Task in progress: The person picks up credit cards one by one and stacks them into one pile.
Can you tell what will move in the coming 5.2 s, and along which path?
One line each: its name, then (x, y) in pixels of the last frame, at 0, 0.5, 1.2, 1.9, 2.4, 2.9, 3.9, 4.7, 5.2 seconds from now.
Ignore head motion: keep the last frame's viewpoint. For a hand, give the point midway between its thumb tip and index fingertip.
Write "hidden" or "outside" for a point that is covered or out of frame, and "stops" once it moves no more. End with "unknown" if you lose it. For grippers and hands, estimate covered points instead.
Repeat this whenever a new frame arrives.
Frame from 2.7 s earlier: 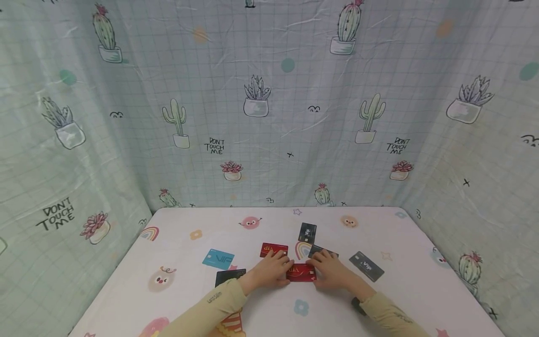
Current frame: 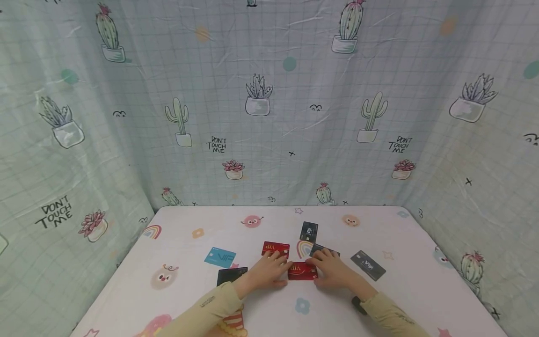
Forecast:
left hand: (288, 275) (283, 276) (274, 268) (271, 262) (271, 258) (272, 254) stops
right hand: (308, 273) (306, 271) (299, 265) (292, 256) (289, 253) (284, 253) (280, 252) stops

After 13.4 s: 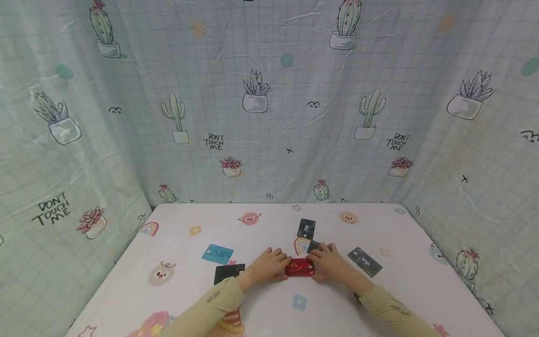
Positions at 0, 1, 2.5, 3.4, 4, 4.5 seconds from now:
left hand: (288, 271) (289, 270) (277, 274) (259, 289) (241, 295) (231, 284)

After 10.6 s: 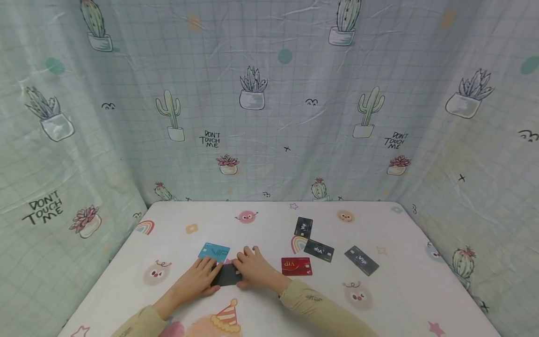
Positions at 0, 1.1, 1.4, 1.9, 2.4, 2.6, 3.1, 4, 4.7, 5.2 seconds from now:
plain black chip card: (226, 275) (234, 278) (238, 279) (247, 280) (255, 278) (258, 278) (268, 276) (284, 271) (294, 268) (296, 265)
left hand: (219, 276) (227, 279) (229, 282) (237, 282) (244, 279) (247, 279) (257, 278) (273, 273) (283, 269) (286, 266)
right hand: (233, 275) (241, 279) (244, 280) (253, 280) (263, 280) (266, 279) (276, 278) (292, 274) (302, 268) (306, 267)

